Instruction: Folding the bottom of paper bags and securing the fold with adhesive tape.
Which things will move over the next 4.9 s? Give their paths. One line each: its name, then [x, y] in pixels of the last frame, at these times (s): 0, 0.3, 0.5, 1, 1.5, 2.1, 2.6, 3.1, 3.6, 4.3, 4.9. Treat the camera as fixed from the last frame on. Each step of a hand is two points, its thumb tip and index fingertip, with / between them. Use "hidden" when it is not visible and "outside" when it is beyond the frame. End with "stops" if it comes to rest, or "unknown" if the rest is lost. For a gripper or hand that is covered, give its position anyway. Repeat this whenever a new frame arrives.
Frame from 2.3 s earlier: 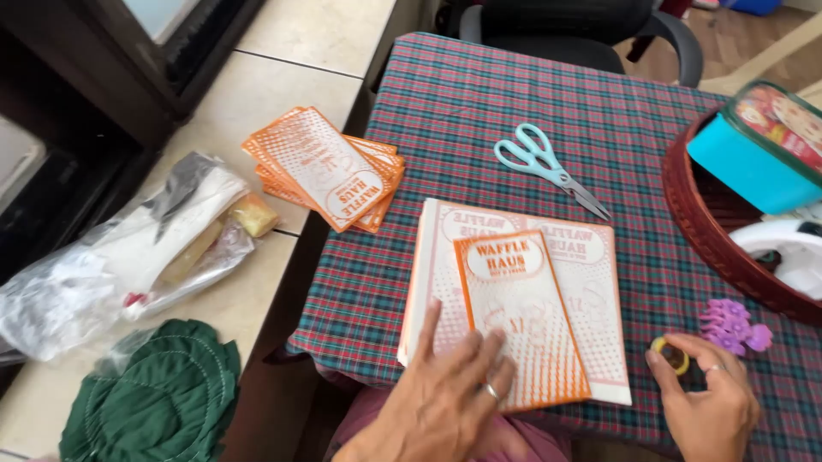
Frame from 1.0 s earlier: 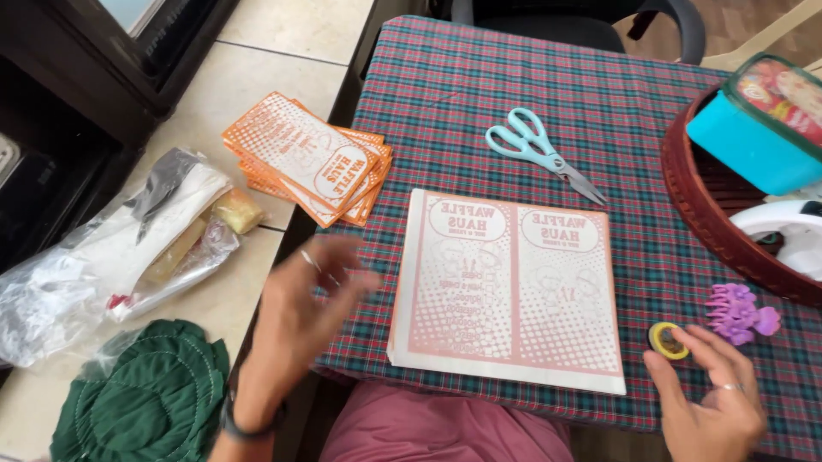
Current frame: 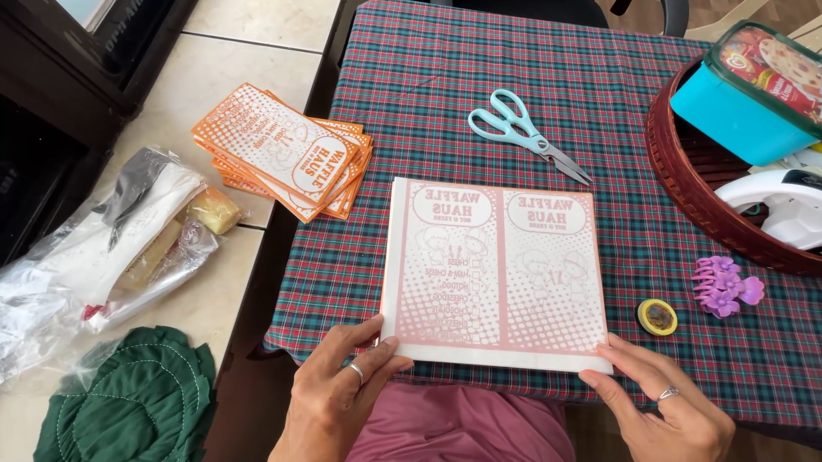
right hand: [584, 369]/[600, 344] [586, 371]/[598, 351] [584, 370]/[597, 352] [587, 372]/[601, 352] [545, 370]/[555, 344] [496, 361]/[499, 344] [497, 350]/[497, 339] [497, 353]/[498, 343] [546, 277]/[548, 245] [501, 241]/[498, 186] [495, 241]/[519, 221]

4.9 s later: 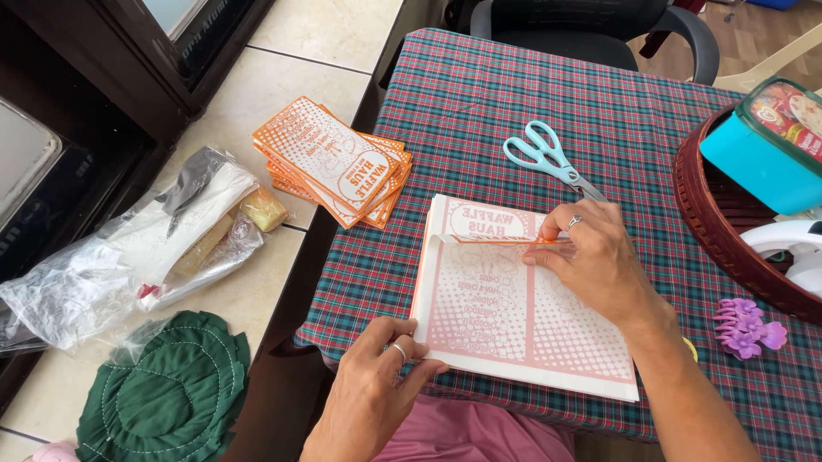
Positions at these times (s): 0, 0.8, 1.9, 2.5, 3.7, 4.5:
right hand: [524, 263]/[550, 245] [526, 265]/[527, 208] [528, 260]/[523, 219] [527, 262]/[533, 231] [512, 381]/[520, 354] [519, 370]/[517, 353]

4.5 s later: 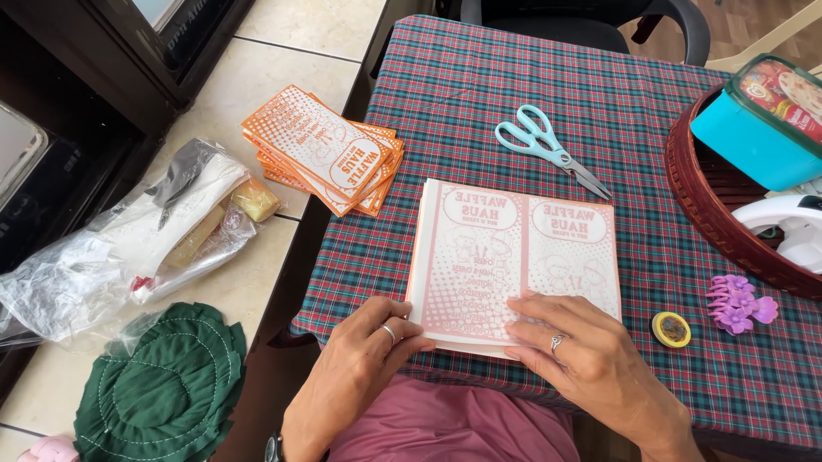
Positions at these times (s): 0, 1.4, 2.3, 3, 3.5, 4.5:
unfolded Waffle Haus printed paper sheet: [520, 272] [518, 267] [604, 257] [611, 236] [577, 249] [572, 253]
unfolded Waffle Haus printed paper sheet: hidden hidden [520, 277] [520, 277] [498, 286] [502, 285]
left hand: [426, 341]/[417, 332] [442, 256]/[439, 250] [475, 277]/[473, 268] [444, 252]/[411, 230] [433, 254]/[416, 231] [433, 247]/[427, 241]
right hand: [512, 348]/[510, 331] [527, 334]/[514, 323] [616, 308]/[646, 286] [640, 291]/[658, 266] [624, 294]/[642, 265] [621, 294]/[638, 265]

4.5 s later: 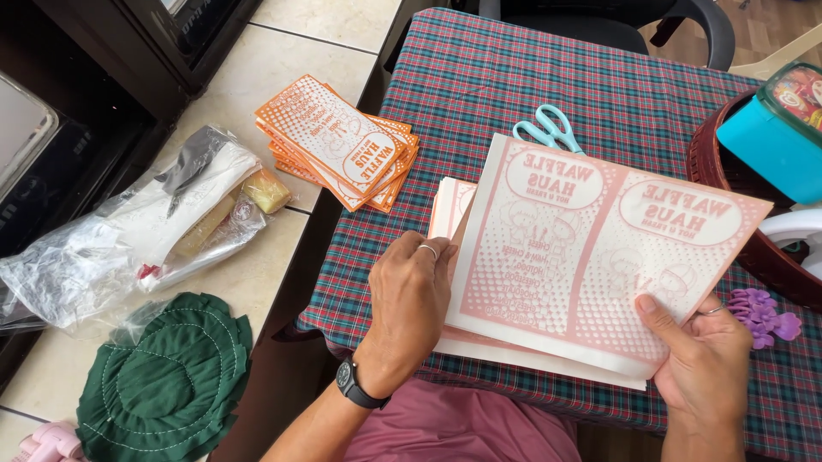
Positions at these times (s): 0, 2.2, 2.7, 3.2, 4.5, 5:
unfolded Waffle Haus printed paper sheet: [591, 259] [565, 375] [625, 430] [654, 394] [590, 284] [607, 319]
unfolded Waffle Haus printed paper sheet: [520, 289] [461, 239] [490, 259] [564, 239] [583, 226] [607, 300]
right hand: [642, 303]/[661, 275] [631, 302]/[600, 248] [629, 321]/[605, 258] [707, 337]/[694, 250] [663, 318]/[712, 281] [679, 327]/[710, 291]

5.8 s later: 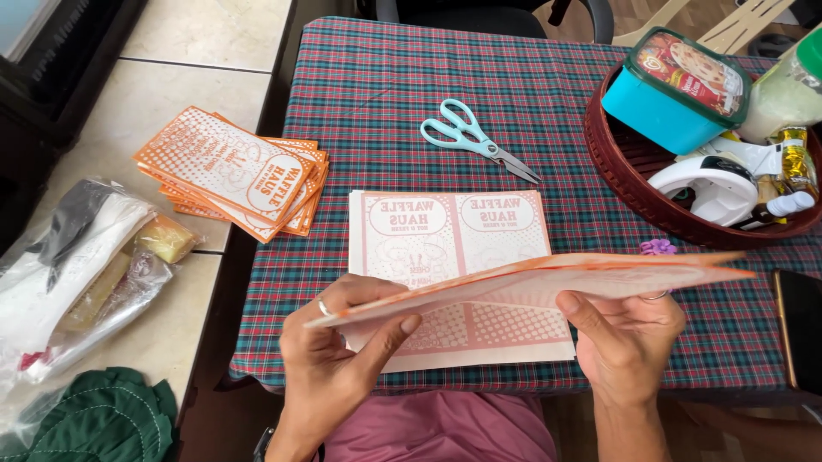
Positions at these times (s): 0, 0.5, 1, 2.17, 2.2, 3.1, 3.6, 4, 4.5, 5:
unfolded Waffle Haus printed paper sheet: [507, 285] [501, 276] [516, 267] [516, 262] [516, 259] [488, 254] [476, 258] [469, 270] [455, 271] [454, 271]
left hand: [411, 314]/[400, 300] [400, 305]/[397, 290] [409, 304]/[402, 304] [407, 294]/[403, 288] [408, 294]/[404, 293] [405, 291]/[365, 260] [447, 368]/[459, 344] [439, 354]/[447, 343] stops
right hand: [565, 296]/[587, 274] [564, 293]/[595, 306] [557, 292]/[570, 293] [547, 288]/[562, 286] [547, 289]/[563, 284] [574, 303]/[585, 283] [569, 305]/[576, 290] [569, 309]/[572, 292] [489, 360]/[491, 346] [475, 355]/[476, 343]

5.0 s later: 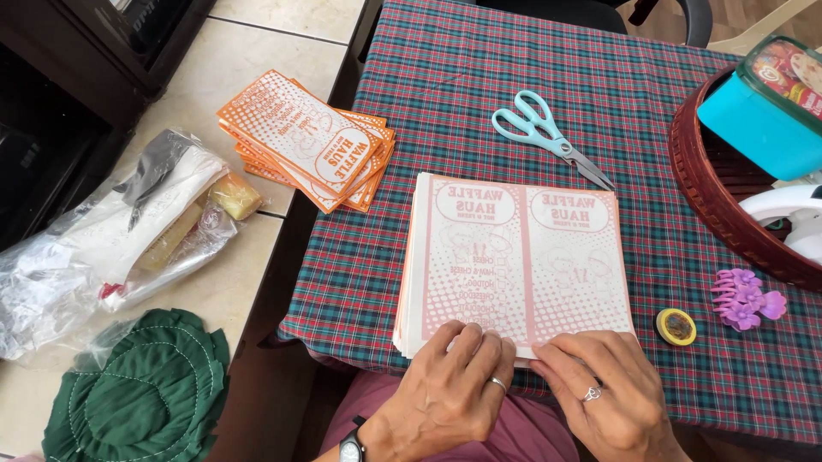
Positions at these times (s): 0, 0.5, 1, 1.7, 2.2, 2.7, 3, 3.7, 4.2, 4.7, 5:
left hand: [501, 358]/[507, 342] [497, 353]/[502, 340] [427, 347]/[412, 332] [428, 347]/[418, 339] [427, 330]/[417, 330] [426, 326]/[409, 341] [426, 326]/[407, 342] [427, 325]/[409, 340] [424, 329]/[399, 330] [440, 346]/[462, 330] [447, 373]/[463, 341]
right hand: [534, 359]/[538, 347] [533, 350]/[533, 343] [527, 352]/[530, 345] [526, 355]/[530, 345] [533, 346]/[535, 343] [531, 347]/[528, 340] stops

